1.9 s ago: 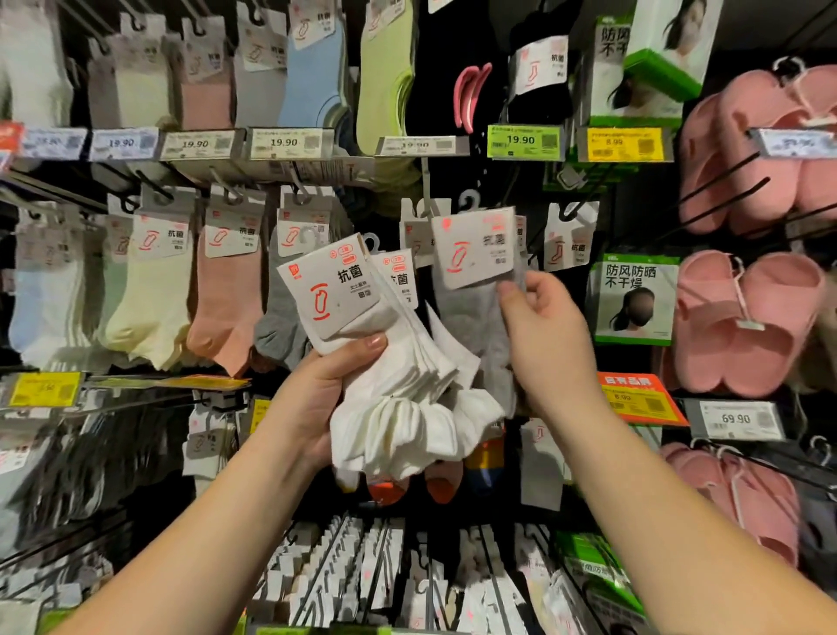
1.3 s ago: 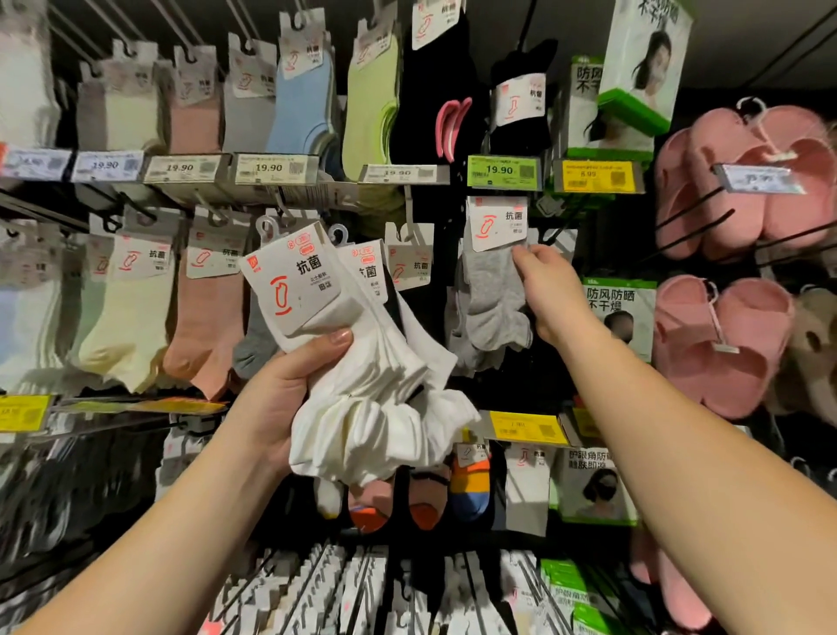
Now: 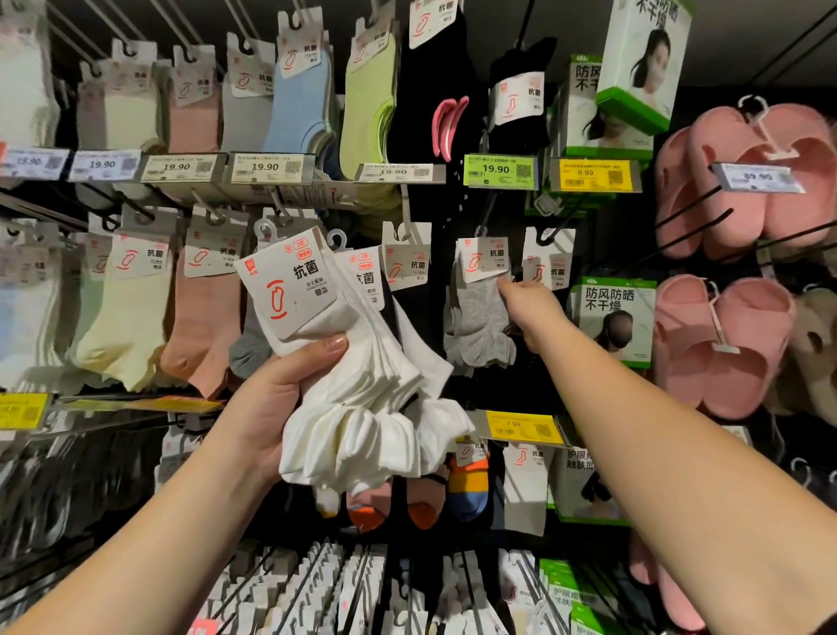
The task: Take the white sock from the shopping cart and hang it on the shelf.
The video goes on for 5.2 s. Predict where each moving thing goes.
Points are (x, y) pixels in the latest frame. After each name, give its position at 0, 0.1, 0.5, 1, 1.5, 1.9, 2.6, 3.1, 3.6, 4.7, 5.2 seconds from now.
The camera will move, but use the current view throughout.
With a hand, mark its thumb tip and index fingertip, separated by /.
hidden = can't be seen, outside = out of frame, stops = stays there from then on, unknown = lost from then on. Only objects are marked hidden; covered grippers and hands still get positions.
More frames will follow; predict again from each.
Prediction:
bunch of white socks: (330, 360) (328, 362) (340, 371) (368, 410) (356, 434) (339, 404) (358, 369) (351, 379) (348, 396) (373, 447) (349, 409)
white ankle sock pair: hidden hidden hidden hidden (409, 405) (458, 373) (504, 288) (488, 301) (456, 315) stops
left hand: (350, 347)/(355, 319) (349, 348)/(354, 320) (358, 357)/(367, 330) (393, 402)/(397, 361) (388, 428)/(390, 385) (354, 392)/(358, 348) (376, 360)/(382, 321) (371, 368)/(375, 325) (364, 386)/(371, 347) (400, 452)/(402, 394) (361, 402)/(366, 355)
right hand: (496, 275)/(494, 293) (495, 274)/(494, 298) (483, 296)/(476, 304) (428, 367)/(402, 376) (421, 390)/(419, 400) (495, 331)/(482, 333) (511, 257)/(508, 260) (494, 277)/(492, 294) (501, 294)/(505, 299) (430, 403)/(435, 392) (515, 300)/(505, 295)

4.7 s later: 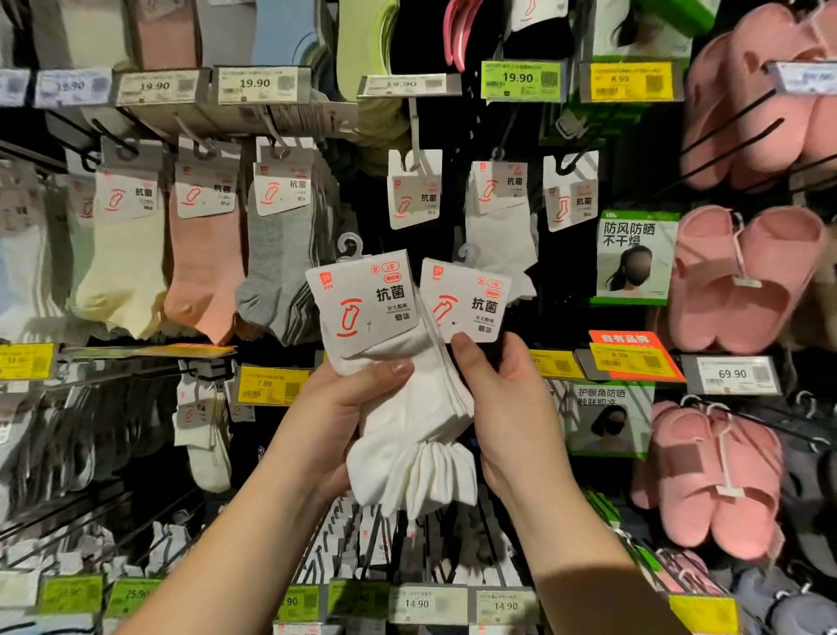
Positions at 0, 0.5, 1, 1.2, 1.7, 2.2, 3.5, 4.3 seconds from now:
bunch of white socks: (395, 382) (368, 345) (394, 326) (393, 323) (390, 325) (372, 333) (395, 349) (386, 330)
black ankle sock pair: (464, 343) hidden (568, 179) (569, 176) (536, 212) (520, 201) stops
white ankle sock pair: hidden hidden hidden hidden hidden hidden (485, 320) (519, 216)
left hand: (424, 385)/(422, 329) (381, 336)/(383, 289) (410, 319)/(417, 271) (409, 319)/(416, 271) (405, 319)/(412, 272) (388, 327)/(393, 277) (410, 345)/(412, 304) (403, 320)/(406, 286)
right hand: (452, 338)/(456, 327) (542, 225)/(528, 223) (538, 166)/(530, 170) (528, 155)/(522, 165) (516, 184)/(523, 196) (513, 203)/(547, 204) (510, 279)/(498, 279) (547, 173)/(535, 196)

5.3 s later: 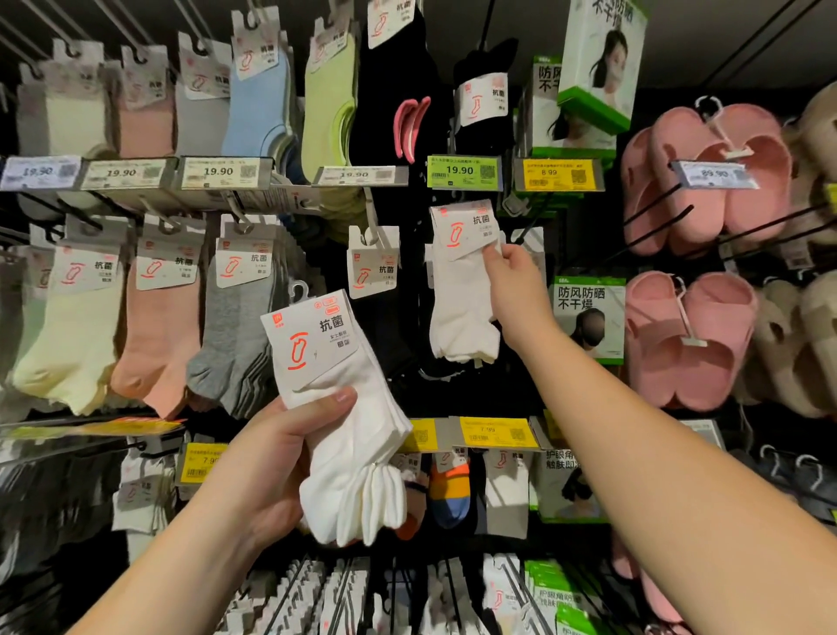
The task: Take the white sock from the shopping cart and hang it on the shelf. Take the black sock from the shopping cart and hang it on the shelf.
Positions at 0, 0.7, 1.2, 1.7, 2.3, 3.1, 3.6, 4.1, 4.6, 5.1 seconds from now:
bunch of white socks: (340, 412) (337, 413) (375, 397) (465, 311) (481, 290) (403, 377) stops
white ankle sock pair: (464, 280) (451, 308) (456, 296) hidden hidden hidden hidden hidden hidden hidden
left hand: (355, 403)/(366, 370) (356, 404)/(366, 370) (395, 386)/(403, 355) (462, 345)/(458, 341) (468, 335)/(457, 329) (438, 374)/(434, 364) outside outside outside outside
right hand: (494, 244)/(486, 255) (474, 277)/(475, 296) (430, 321)/(419, 344) (472, 262)/(468, 289) (477, 245)/(478, 274) (498, 324)/(507, 327) outside unknown

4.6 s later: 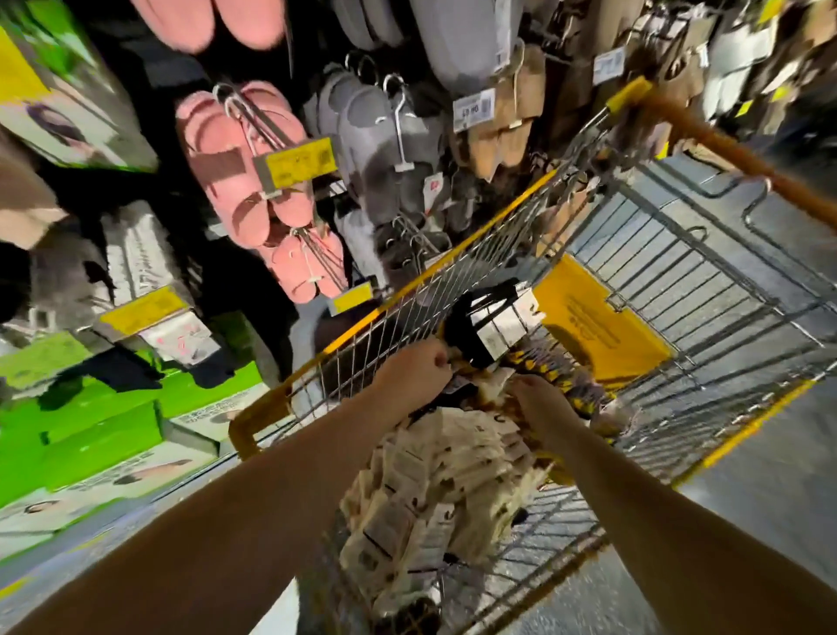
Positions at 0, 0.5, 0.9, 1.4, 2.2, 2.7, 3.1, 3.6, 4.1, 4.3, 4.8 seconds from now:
bunch of black socks: (490, 323) (490, 323) (489, 308) (490, 306) (503, 313) (502, 349) (458, 391) outside hidden hidden hidden
left hand: (446, 363)/(444, 367) (487, 325)/(456, 317) (487, 330)/(453, 310) (493, 321)/(462, 306) (500, 340)/(495, 314) (474, 390)/(492, 369) (400, 517)/(403, 450) unknown
right hand: (512, 390)/(505, 399) (498, 315)/(495, 331) (503, 309)/(503, 326) (510, 302)/(503, 326) (522, 296)/(497, 329) (531, 321)/(488, 332) (461, 372)/(438, 369) outside unknown

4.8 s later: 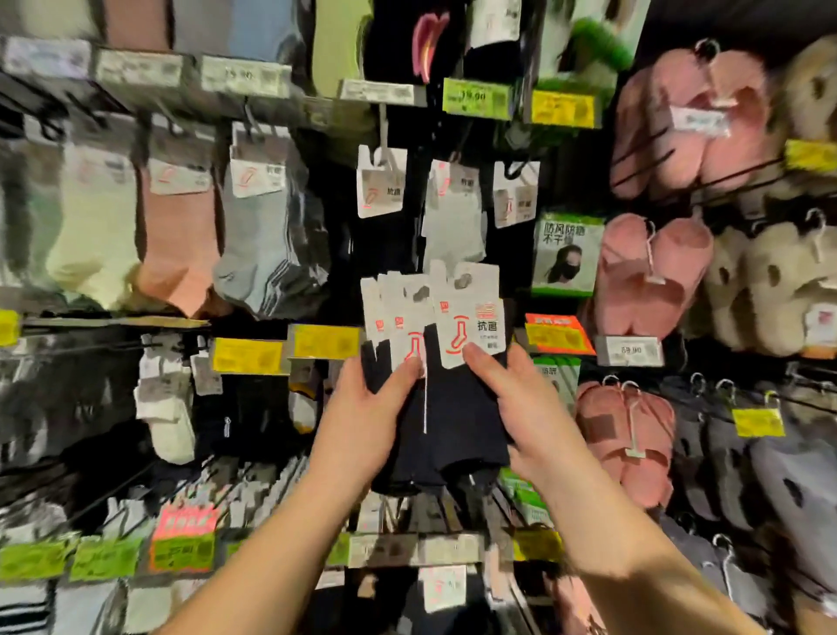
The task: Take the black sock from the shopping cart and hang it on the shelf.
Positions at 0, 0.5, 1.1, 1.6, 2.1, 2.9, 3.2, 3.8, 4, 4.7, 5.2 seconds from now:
bunch of black socks: (408, 386) (433, 271) (446, 271) (456, 270) (454, 273) (443, 270) (449, 266) (452, 270) (454, 270) (461, 263) (467, 262)
black crew sock pair: (468, 373) (545, 225) (551, 206) (524, 230) (522, 228) hidden hidden hidden hidden hidden hidden
black crew sock pair: hidden hidden hidden hidden hidden (531, 253) (549, 221) (538, 218) (527, 227) (535, 216) (535, 216)
left hand: (413, 354)/(397, 351) (427, 244)/(427, 257) (443, 229)/(431, 229) (458, 227)/(443, 229) (456, 235)/(443, 237) (428, 233)/(431, 249) (435, 231)/(439, 241) (439, 233)/(442, 248) (449, 227)/(437, 236) (448, 232)/(450, 243) (461, 236)/(451, 237)
right hand: (463, 349)/(460, 335) (546, 194)/(538, 199) (554, 173)/(544, 174) (529, 195)/(529, 211) (521, 194)/(515, 223) (542, 221)/(530, 215) (561, 187)/(556, 187) (549, 177)/(554, 181) (541, 186)/(545, 196) (494, 219)/(491, 238) (477, 238)/(473, 233)

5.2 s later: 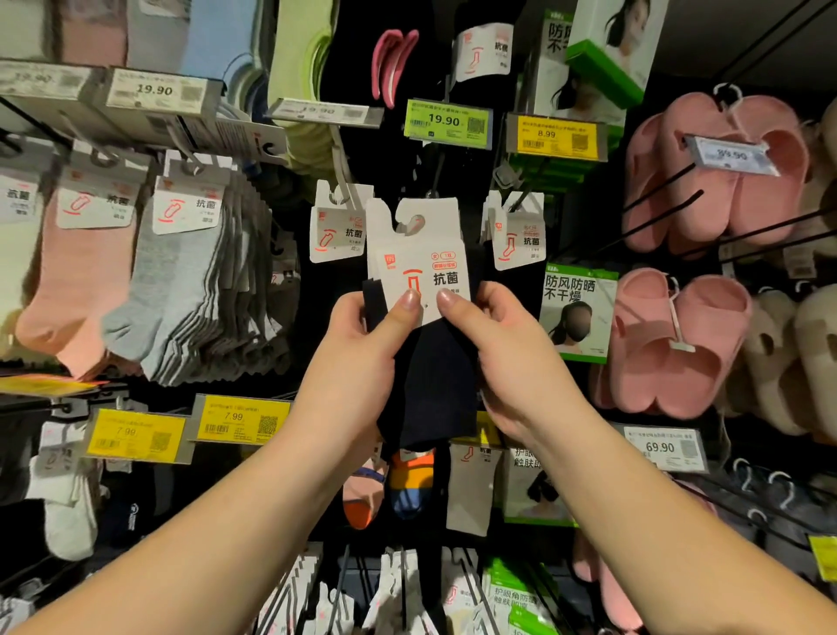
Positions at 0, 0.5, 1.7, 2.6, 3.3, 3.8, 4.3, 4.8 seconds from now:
bunch of black socks: (425, 325) (419, 305) (430, 303) (473, 304) (539, 264) (538, 257) (523, 271) (515, 284)
black crew sock pair: hidden (489, 304) (535, 252) (531, 276) hidden hidden hidden hidden
left hand: (413, 289)/(407, 290) (405, 259)/(412, 285) (397, 261)/(416, 283) (447, 268)/(460, 277) (525, 282)/(524, 291) (528, 264)/(529, 270) (521, 292)/(514, 294) (491, 322)/(487, 323)
right hand: (438, 292)/(437, 286) (500, 276)/(481, 267) (549, 207)/(534, 213) (549, 241)/(529, 275) (550, 216)/(536, 221) (547, 200)/(531, 205) (527, 222)/(527, 246) (530, 265)/(564, 276)

